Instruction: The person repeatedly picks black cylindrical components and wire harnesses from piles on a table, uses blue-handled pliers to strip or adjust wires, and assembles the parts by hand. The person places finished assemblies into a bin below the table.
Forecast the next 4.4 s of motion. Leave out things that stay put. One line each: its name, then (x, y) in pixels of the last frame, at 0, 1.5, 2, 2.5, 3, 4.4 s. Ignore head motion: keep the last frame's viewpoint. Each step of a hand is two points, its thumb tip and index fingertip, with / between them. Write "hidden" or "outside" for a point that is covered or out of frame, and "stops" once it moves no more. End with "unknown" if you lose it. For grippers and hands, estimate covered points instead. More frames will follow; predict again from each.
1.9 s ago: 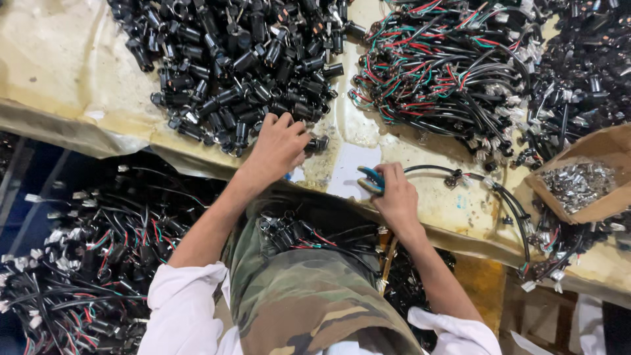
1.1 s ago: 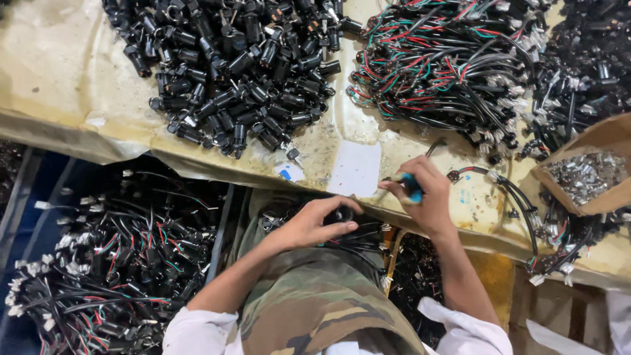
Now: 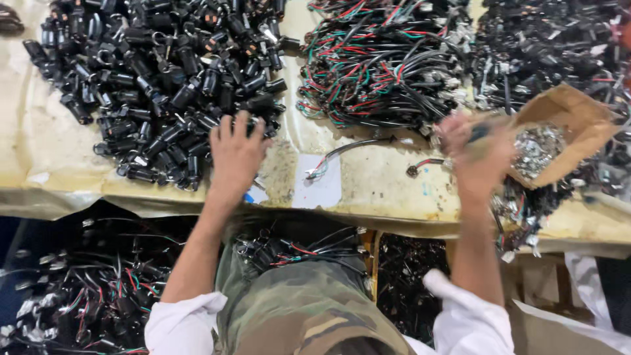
blue-handled pliers: (477, 136) (350, 229) (432, 261) (448, 222) (485, 144) (346, 233)
black cylindrical key switch: hidden (316, 236) (334, 274) (317, 265) hidden hidden
black wire harness: (347, 148) hidden (353, 211) (366, 229) (318, 250) hidden
black wire harness: (468, 185) (468, 185) (468, 185) (468, 185) hidden (301, 183)
left hand: (270, 145)/(259, 118) (332, 251)/(332, 233) (343, 277)/(342, 269) (329, 282)/(335, 268) (289, 222)/(295, 205) (338, 256)/(331, 241)
right hand: (456, 122)/(463, 120) (336, 244)/(341, 228) (450, 299)/(406, 266) (416, 223)/(419, 219) (452, 138)/(464, 135) (336, 246)/(337, 231)

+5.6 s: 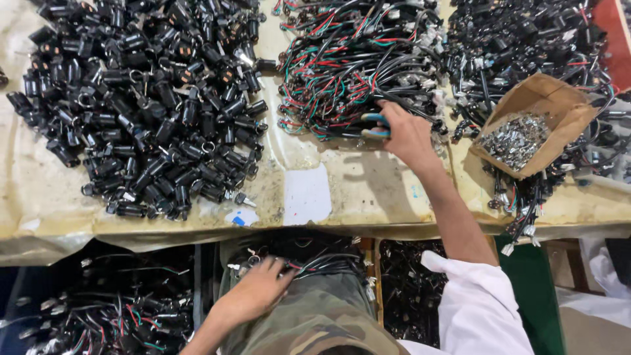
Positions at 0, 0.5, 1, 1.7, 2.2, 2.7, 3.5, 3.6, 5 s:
blue-handled pliers: (376, 125) (353, 144) (398, 149) (349, 185) (370, 144) (343, 138) (302, 194) (302, 194) (304, 205)
black cylindrical key switch: (266, 66) (266, 66) (266, 66) (266, 66) (258, 90) (249, 118) (267, 215) (269, 213) hidden
left hand: (288, 287)/(296, 271) (357, 115)/(377, 89) (351, 50)/(361, 38) (346, 77)/(358, 67) (266, 88)/(271, 74) (267, 127)/(254, 105) (284, 224)/(280, 210) (286, 224)/(283, 212) (283, 277)/(293, 259)
right hand: (375, 128)/(378, 105) (351, 145)/(356, 131) (391, 148)/(394, 137) (350, 190)/(357, 169) (357, 153)/(376, 130) (326, 135)/(326, 135) (305, 196)/(304, 184) (306, 196)/(304, 186) (292, 219)/(286, 201)

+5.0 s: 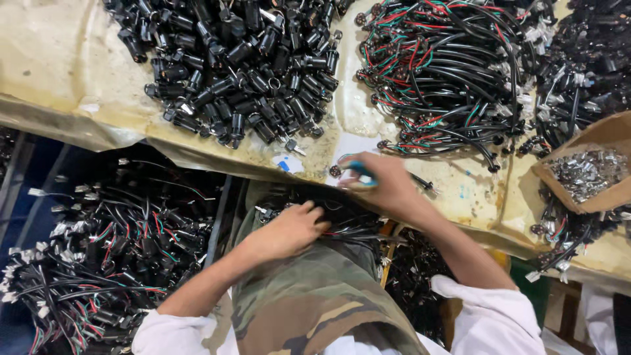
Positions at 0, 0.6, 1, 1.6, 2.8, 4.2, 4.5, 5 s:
blue-handled pliers: (361, 175) (356, 168) (354, 174) (408, 228) (426, 128) (362, 161) (357, 168) (385, 226)
black cylindrical key switch: hidden hidden (322, 131) (350, 217) hidden hidden hidden hidden
black cylindrical key switch: hidden hidden hidden hidden hidden (329, 195) (354, 212) (351, 224)
black wire harness: (399, 172) (412, 172) (409, 168) (360, 140) (355, 228) hidden hidden hidden
left hand: (313, 238)/(326, 223) (294, 124)/(299, 107) (328, 147)/(333, 124) (358, 235)/(361, 221) (316, 240)/(330, 224) (349, 217)/(344, 188) (367, 237)/(368, 215) (361, 238)/(369, 225)
right hand: (344, 185)/(344, 165) (349, 178)/(353, 165) (354, 186)/(358, 166) (388, 227)/(390, 211) (424, 127)/(428, 113) (368, 176)/(371, 152) (349, 182)/(361, 167) (378, 237)/(376, 220)

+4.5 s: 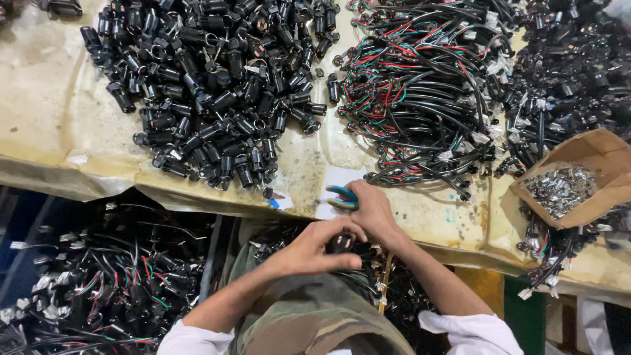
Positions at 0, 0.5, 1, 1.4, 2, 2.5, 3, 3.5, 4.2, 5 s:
blue-handled pliers: (343, 198) (371, 255) (372, 233) (366, 253) (418, 274) (385, 171) (362, 202) (349, 196) (416, 230) (426, 272)
black cylindrical key switch: (341, 243) (339, 255) (335, 240) (333, 262) (349, 284) (298, 248) hidden hidden hidden hidden
black cylindrical key switch: hidden hidden hidden hidden hidden hidden hidden (332, 154) (349, 237) (337, 270)
black wire harness: hidden (359, 194) (358, 183) (352, 199) (366, 220) (345, 285) hidden hidden hidden hidden
black wire harness: hidden hidden hidden hidden hidden (416, 169) (335, 149) (359, 142) (383, 183) (353, 214)
left hand: (355, 266)/(354, 245) (350, 268)/(357, 255) (348, 256)/(339, 244) (343, 283)/(340, 268) (363, 299)/(361, 289) (301, 280)/(316, 257) (300, 112)/(302, 105) (338, 170)/(334, 147) (363, 253)/(365, 240) (350, 279)/(347, 268)
right hand: (337, 212)/(347, 197) (365, 266)/(362, 249) (350, 243)/(357, 233) (342, 266)/(349, 254) (418, 287)/(388, 283) (375, 184)/(380, 170) (364, 209)/(362, 197) (350, 211)/(357, 193) (386, 222)/(403, 214) (384, 263)/(384, 267)

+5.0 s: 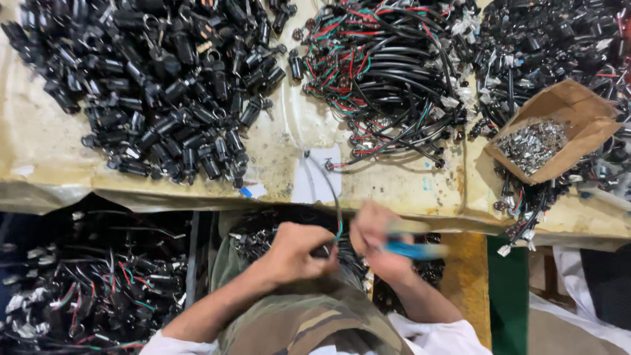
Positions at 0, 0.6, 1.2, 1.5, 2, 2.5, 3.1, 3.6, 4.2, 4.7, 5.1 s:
blue-handled pliers: (409, 245) (356, 159) (326, 171) (330, 169) (363, 216) (399, 219) (402, 202) (346, 203) (417, 206) (420, 129) (402, 59)
black cylindrical key switch: hidden hidden (262, 105) (289, 150) (324, 226) (334, 255) (332, 239) (316, 215) (335, 235) (283, 247) hidden
black wire harness: (332, 192) (326, 257) hidden hidden hidden hidden hidden hidden hidden hidden hidden
black wire harness: (385, 153) (389, 151) (371, 149) (361, 147) (343, 145) (330, 186) (342, 176) (329, 169) (347, 176) (326, 252) hidden
left hand: (335, 258)/(331, 248) (298, 263)/(306, 243) (269, 116)/(263, 101) (288, 154)/(295, 131) (336, 246)/(336, 232) (344, 263)/(335, 252) (348, 249)/(343, 234) (330, 221)/(327, 206) (344, 246)/(343, 224) (286, 264)/(302, 254) (295, 139)/(298, 137)
right hand: (366, 240)/(368, 243) (339, 171)/(345, 159) (336, 179)/(324, 158) (333, 172)/(332, 162) (345, 231)/(347, 220) (427, 223)/(384, 237) (405, 203)/(381, 220) (326, 197)/(333, 197) (425, 212)/(392, 227) (389, 129)/(397, 135) (379, 47)/(368, 53)

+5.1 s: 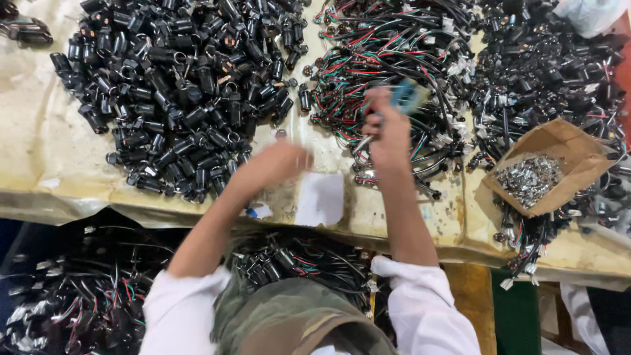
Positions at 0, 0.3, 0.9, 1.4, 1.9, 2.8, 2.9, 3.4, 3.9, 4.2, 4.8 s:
blue-handled pliers: (405, 97) (409, 200) (331, 207) (363, 222) (352, 236) (410, 185) (391, 150) (413, 174) (324, 207) (328, 217) (343, 217)
black cylindrical key switch: (305, 98) (307, 125) (311, 177) (301, 198) (321, 250) (306, 267) (288, 270) hidden hidden hidden hidden
black cylindrical key switch: hidden hidden (282, 117) (282, 117) (282, 117) (282, 117) (282, 117) (290, 144) (299, 175) (308, 200) (314, 227)
black wire harness: (367, 141) (342, 112) (345, 157) (347, 174) (330, 189) (346, 236) (323, 292) hidden hidden hidden hidden
black wire harness: hidden hidden hidden hidden hidden hidden hidden (404, 156) (382, 183) (378, 184) (321, 179)
left hand: (304, 165)/(307, 164) (313, 102)/(308, 93) (316, 186)/(323, 172) (306, 191)/(318, 200) (333, 268)/(329, 251) (320, 281)/(320, 275) (298, 291)/(312, 286) (290, 120)/(292, 105) (322, 185)/(300, 160) (330, 217)/(323, 193) (329, 240)/(324, 228)
right hand: (384, 86)/(375, 90) (376, 198)/(369, 195) (332, 219)/(332, 199) (343, 221)/(347, 217) (329, 256)/(339, 239) (390, 183)/(384, 199) (370, 156)/(380, 158) (381, 170)/(383, 165) (333, 219)/(335, 200) (331, 226)/(330, 208) (324, 210)/(331, 202)

